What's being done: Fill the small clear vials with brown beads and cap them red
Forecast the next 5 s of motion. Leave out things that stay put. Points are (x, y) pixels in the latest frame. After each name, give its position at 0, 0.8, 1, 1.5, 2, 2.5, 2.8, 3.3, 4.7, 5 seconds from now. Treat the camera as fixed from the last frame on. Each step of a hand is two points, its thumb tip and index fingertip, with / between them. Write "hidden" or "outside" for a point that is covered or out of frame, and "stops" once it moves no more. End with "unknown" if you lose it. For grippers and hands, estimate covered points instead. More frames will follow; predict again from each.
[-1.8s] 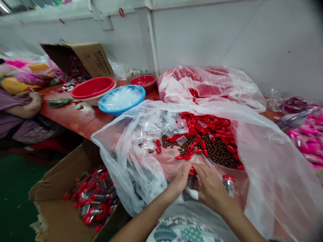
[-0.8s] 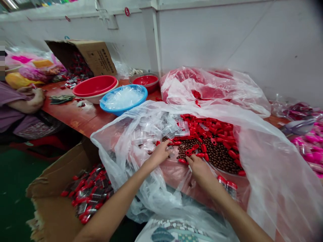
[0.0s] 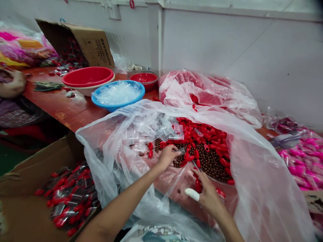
small clear vial: (179, 153) (177, 167) (179, 174) (180, 177) (182, 181) (174, 186) (180, 189) (181, 194) hidden hidden
red plastic cap: hidden (190, 165) (187, 169) (188, 172) (188, 174) (180, 177) (182, 179) (184, 184) hidden hidden
small clear vial: hidden hidden hidden hidden hidden hidden hidden hidden (158, 157) (155, 151)
left hand: (180, 153)/(179, 151) (179, 172)/(178, 166) (181, 180)/(181, 171) (183, 183)/(184, 175) (185, 186)/(186, 179) (177, 171)/(182, 168) (175, 169)/(185, 169) (183, 176)/(186, 170) (156, 161)/(159, 155) (155, 154)/(157, 149)
right hand: (190, 186)/(192, 170) (194, 174)/(190, 161) (190, 176)/(185, 164) (192, 184)/(187, 168) (183, 191)/(190, 171) (185, 193)/(189, 178) (182, 198)/(185, 174) (182, 198)/(182, 179) (173, 156)/(169, 149) (182, 154)/(179, 145)

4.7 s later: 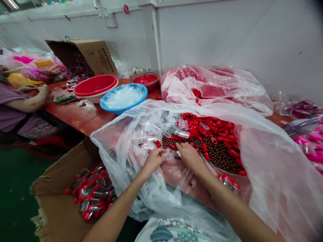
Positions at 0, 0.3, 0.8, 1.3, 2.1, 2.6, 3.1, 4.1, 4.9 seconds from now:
small clear vial: (166, 153) (162, 148) (179, 147) (185, 150) (189, 162) (190, 169) (190, 172) (191, 172) (179, 171)
red plastic cap: hidden (186, 143) (201, 156) (201, 157) (197, 159) (200, 165) (200, 169) (195, 167) (187, 170)
left hand: (165, 156)/(167, 151) (163, 150)/(164, 146) (178, 148)/(178, 143) (184, 151)/(185, 146) (190, 169)/(189, 159) (193, 175)/(191, 165) (194, 179)/(192, 169) (195, 175)/(191, 169) (186, 173)/(187, 165)
right hand: (180, 152)/(176, 145) (189, 148)/(186, 140) (202, 164)/(201, 153) (203, 164)/(203, 153) (199, 170)/(197, 156) (207, 170)/(200, 159) (206, 175)/(196, 162) (190, 183)/(190, 162) (203, 172)/(199, 165)

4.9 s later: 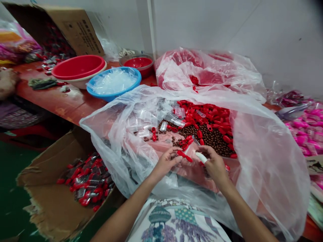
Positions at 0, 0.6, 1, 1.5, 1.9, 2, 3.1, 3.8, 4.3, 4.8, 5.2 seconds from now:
small clear vial: (175, 157) (182, 161) (181, 159) (185, 167) (185, 170) (191, 169) hidden hidden hidden hidden hidden
red plastic cap: (183, 155) (186, 155) (187, 153) (187, 157) (187, 161) (193, 160) hidden hidden hidden hidden hidden
small clear vial: hidden hidden hidden hidden hidden hidden (164, 131) (179, 141) (185, 139) (182, 137) (178, 143)
red plastic cap: hidden hidden hidden hidden hidden hidden hidden (195, 145) (194, 147) (199, 140) (200, 141)
left hand: (182, 157)/(183, 151) (190, 160)/(189, 147) (180, 148)/(187, 145) (182, 148)/(194, 165) (186, 153)/(193, 166) (183, 149)/(191, 155) (163, 137)/(168, 129) (182, 147)/(184, 137) (185, 144)/(187, 136) (186, 142)/(184, 136) (182, 148)/(181, 140)
right hand: (198, 156)/(195, 150) (191, 160)/(185, 152) (198, 161)/(193, 159) (186, 170)/(187, 152) (189, 174)/(187, 158) (191, 172)/(192, 155) (186, 152)/(179, 142) (203, 159)/(191, 150) (197, 155)/(191, 152) (199, 148)/(200, 137) (199, 148)/(200, 138)

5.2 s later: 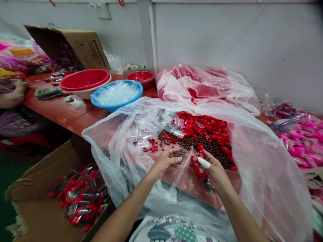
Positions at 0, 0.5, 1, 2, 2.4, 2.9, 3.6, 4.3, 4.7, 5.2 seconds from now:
small clear vial: (179, 154) (180, 163) (180, 163) (182, 165) (183, 171) (181, 178) (183, 181) (188, 187) (207, 178) (207, 184)
red plastic cap: (200, 152) (188, 155) (188, 155) (187, 159) (186, 162) (183, 168) (184, 171) (189, 178) (209, 168) hidden
left hand: (182, 159)/(182, 151) (181, 167)/(183, 160) (182, 168)/(183, 160) (185, 168)/(184, 160) (177, 156)/(190, 161) (183, 162)/(189, 174) (179, 161)/(189, 178) (187, 169)/(191, 185) (185, 157)/(187, 154) (178, 134)/(181, 131)
right hand: (199, 160)/(200, 150) (189, 163)/(185, 153) (190, 160)/(187, 153) (182, 176)/(186, 155) (183, 178)/(185, 159) (184, 183)/(186, 162) (188, 188)/(186, 166) (192, 193)/(188, 172) (207, 182)/(210, 166) (210, 175)/(202, 159)

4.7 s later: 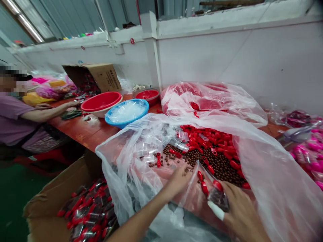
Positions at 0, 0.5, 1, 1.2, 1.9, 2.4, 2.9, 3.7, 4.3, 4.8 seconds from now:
small clear vial: (217, 197) (217, 204) hidden hidden hidden hidden hidden hidden hidden hidden
small clear vial: hidden hidden (166, 163) (168, 167) (190, 164) (190, 162) (190, 167) (190, 185) (191, 188) (193, 196)
red plastic cap: hidden hidden hidden hidden hidden hidden (205, 185) (198, 179) (196, 179) (193, 183)
left hand: (191, 173)/(193, 170) (183, 148)/(186, 145) (168, 163)/(167, 157) (167, 168)/(165, 163) (192, 163)/(193, 164) (195, 163)/(193, 160) (194, 170)/(192, 163) (194, 189)/(193, 181) (197, 193)/(197, 185) (191, 178)/(197, 184)
right hand: (217, 202)/(218, 183) (219, 193)/(209, 175) (183, 169)/(180, 162) (190, 159)/(190, 147) (229, 206)/(216, 189) (223, 209)/(207, 190) (219, 199)/(205, 182) (203, 187)/(200, 175) (204, 190)/(198, 179) (193, 202)/(194, 181)

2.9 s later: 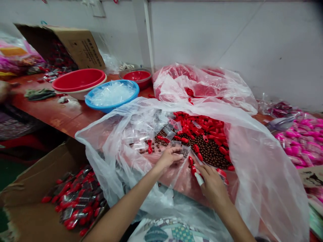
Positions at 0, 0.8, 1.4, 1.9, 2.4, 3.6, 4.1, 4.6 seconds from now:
small clear vial: (181, 153) (180, 171) (182, 173) (183, 180) (162, 174) (171, 182) (180, 185) (177, 189)
red plastic cap: (194, 169) (188, 165) (186, 165) (183, 168) (163, 165) (173, 172) (181, 174) (179, 178)
left hand: (185, 156)/(183, 150) (184, 174)/(183, 167) (187, 178)/(187, 170) (182, 165)/(187, 169) (164, 159)/(168, 159) (162, 161)/(178, 157) (168, 164)/(184, 162) (180, 170)/(186, 167)
right hand: (206, 181)/(194, 167) (193, 172)/(190, 161) (193, 174)/(188, 165) (182, 185)/(184, 166) (181, 193)/(179, 197) (179, 189)/(176, 170) (184, 193)/(183, 171) (181, 196)/(181, 173)

